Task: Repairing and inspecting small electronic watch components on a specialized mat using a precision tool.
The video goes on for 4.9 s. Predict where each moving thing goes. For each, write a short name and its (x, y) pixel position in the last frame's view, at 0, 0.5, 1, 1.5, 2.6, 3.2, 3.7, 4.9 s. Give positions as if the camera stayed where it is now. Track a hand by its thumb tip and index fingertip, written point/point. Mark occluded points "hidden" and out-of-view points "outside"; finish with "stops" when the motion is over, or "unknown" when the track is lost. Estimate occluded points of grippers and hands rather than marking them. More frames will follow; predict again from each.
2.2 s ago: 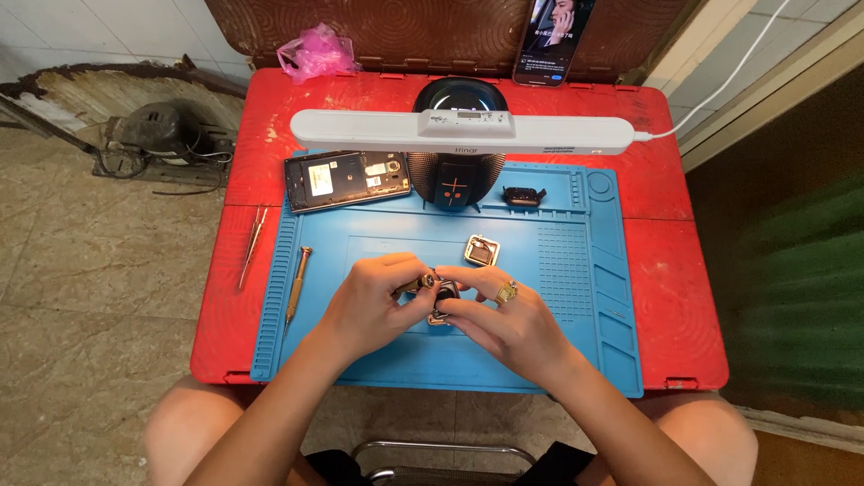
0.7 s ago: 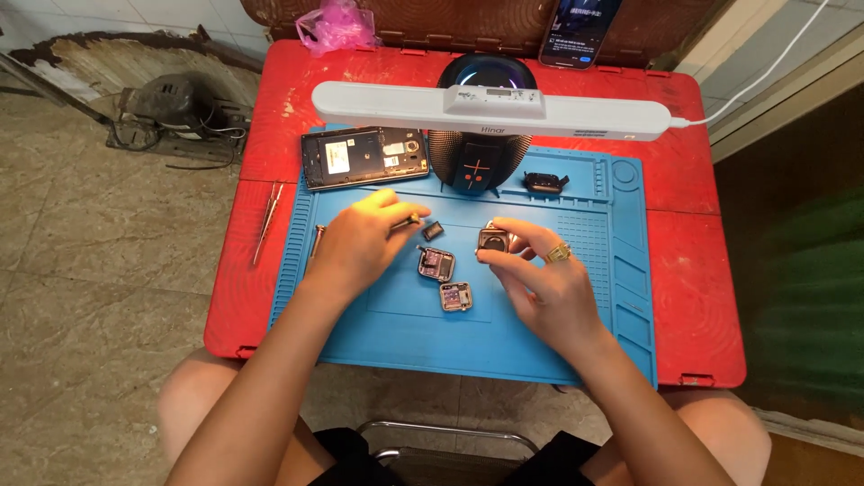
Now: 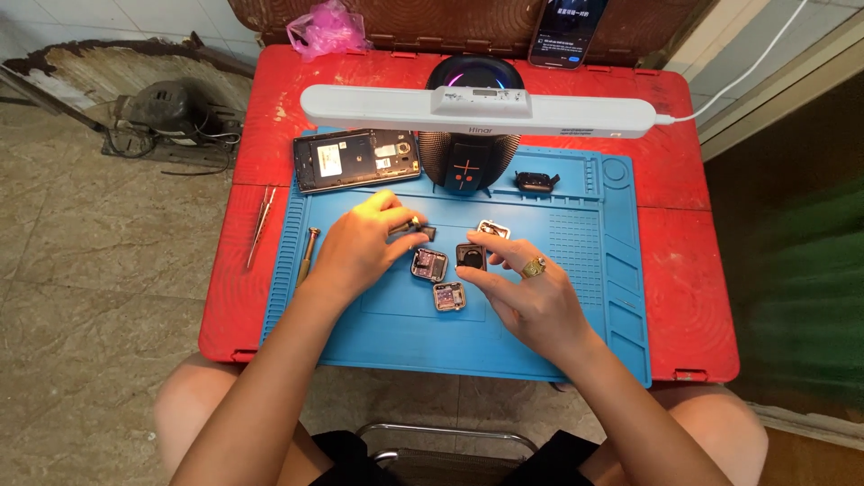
brass precision screwdriver with dark cap: (405, 225) (391, 216) (436, 269) (416, 258) (369, 221) (346, 214) (346, 220) (357, 231)
silver square watch case: (470, 257) (466, 259) (451, 275) (448, 275) (389, 222) stops
small black watch battery: (427, 232) (419, 218) (451, 279) (449, 276) (388, 223) stops
gold square watch case: (493, 232) (493, 232) (493, 232) (493, 232) (490, 236) (448, 222) (438, 223) (438, 223)
black smartwatch body: (535, 182) (535, 182) (535, 182) (535, 182) (535, 182) (535, 182) (535, 182) (492, 259)
left hand: (423, 238)/(419, 227) (415, 218)/(408, 217) (442, 265)/(444, 270) (444, 259)/(438, 262) (388, 240)/(388, 205) (360, 214)/(367, 192) (360, 219)/(370, 200) (369, 230)/(380, 227)
right hand: (482, 271)/(462, 275) (483, 273)/(461, 281) (468, 278)/(440, 292) (456, 287)/(437, 296) (493, 255)/(495, 220) (453, 234)/(453, 220) (537, 197)/(545, 168) (495, 277)/(510, 255)

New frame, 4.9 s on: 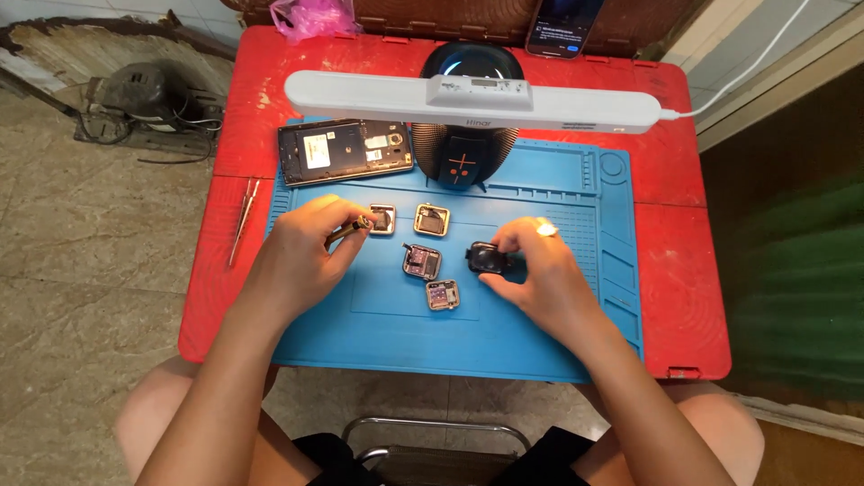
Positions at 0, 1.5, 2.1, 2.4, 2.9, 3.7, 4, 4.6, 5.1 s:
brass precision screwdriver with dark cap: (347, 229) (420, 266) (426, 268) (433, 278) (441, 278) stops
left hand: (360, 228)/(371, 225) (429, 272)/(423, 235) (432, 275)/(428, 248) (437, 281)/(449, 258) (436, 286)/(452, 262) (435, 283)/(461, 255) stops
right hand: (490, 275)/(505, 254) (448, 302)/(447, 299) stops

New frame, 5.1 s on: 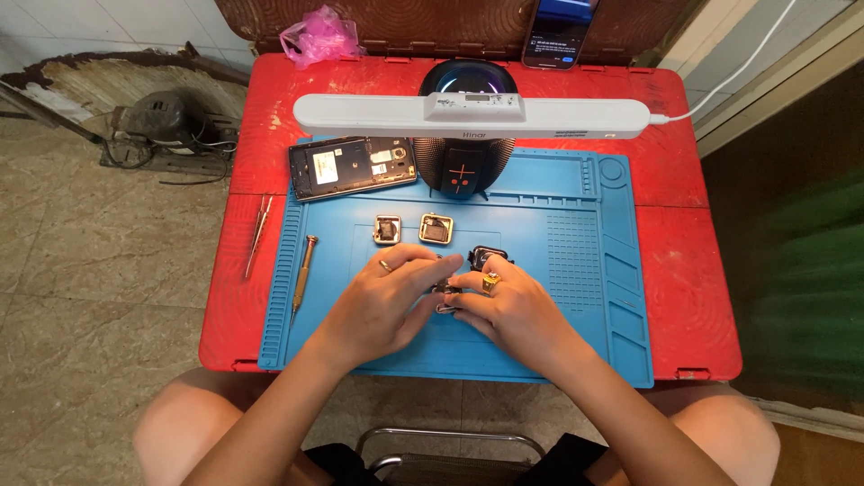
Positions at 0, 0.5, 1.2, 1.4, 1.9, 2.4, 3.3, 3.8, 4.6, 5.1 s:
brass precision screwdriver with dark cap: (444, 282) (444, 285) (442, 281) (440, 285) (442, 286) (443, 287) (413, 258) (362, 224) (350, 222) (434, 271)
left hand: (441, 291)/(459, 260) (442, 291)/(460, 261) (440, 292)/(457, 259) (444, 294)/(461, 258) (440, 291)/(459, 259) (442, 291)/(461, 259) (426, 278)/(413, 226) (375, 241)/(364, 206) (364, 233)/(348, 195) (442, 286)/(437, 241)

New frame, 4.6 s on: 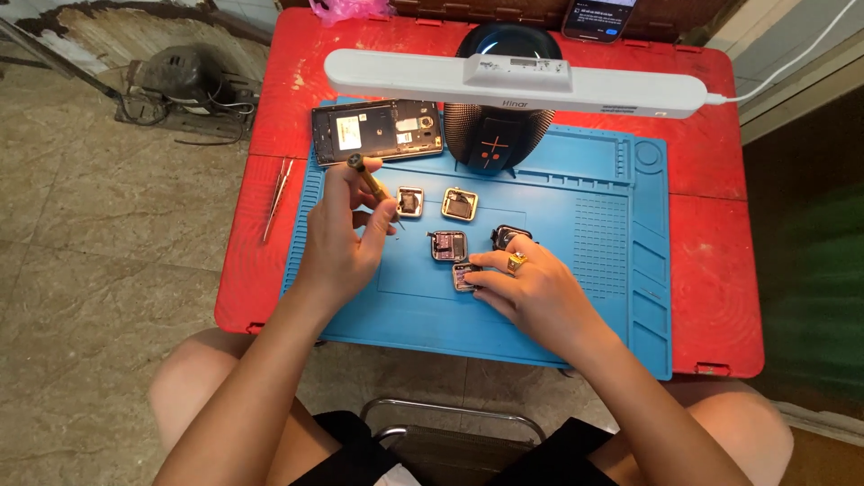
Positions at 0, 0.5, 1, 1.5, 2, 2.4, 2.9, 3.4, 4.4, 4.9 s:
brass precision screwdriver with dark cap: (377, 190) (459, 247) (460, 245) (466, 257) stops
left hand: (391, 203)/(377, 162) (466, 263)/(466, 217) (464, 264)/(464, 215) (463, 269)/(478, 230) (468, 268)/(494, 240) (466, 263)/(490, 233) stops

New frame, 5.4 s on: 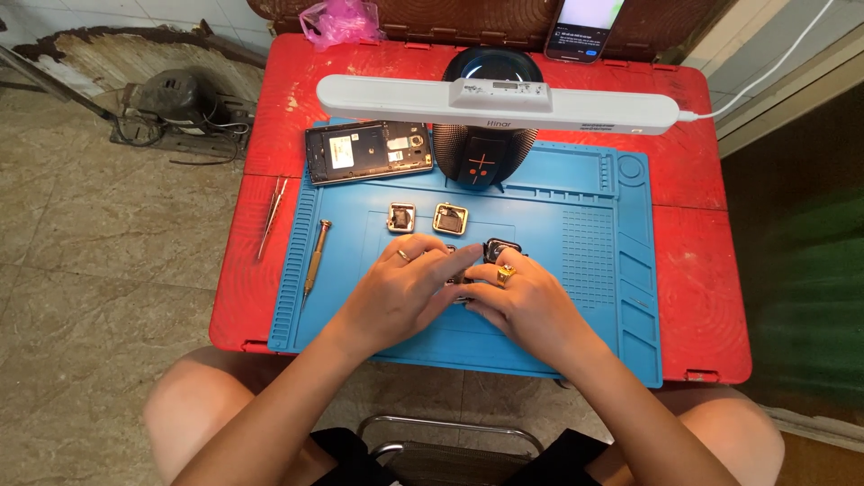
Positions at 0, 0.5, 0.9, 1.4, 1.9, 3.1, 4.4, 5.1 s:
brass precision screwdriver with dark cap: (460, 274) (454, 267) (424, 244) (360, 209) (369, 210) (460, 271) stops
left hand: (459, 282)/(476, 248) (457, 277)/(465, 236) (436, 261)/(420, 201) (375, 223)/(370, 207) (386, 226)/(367, 188) (457, 276)/(472, 241) (457, 282)/(484, 249) (461, 273)/(484, 247)

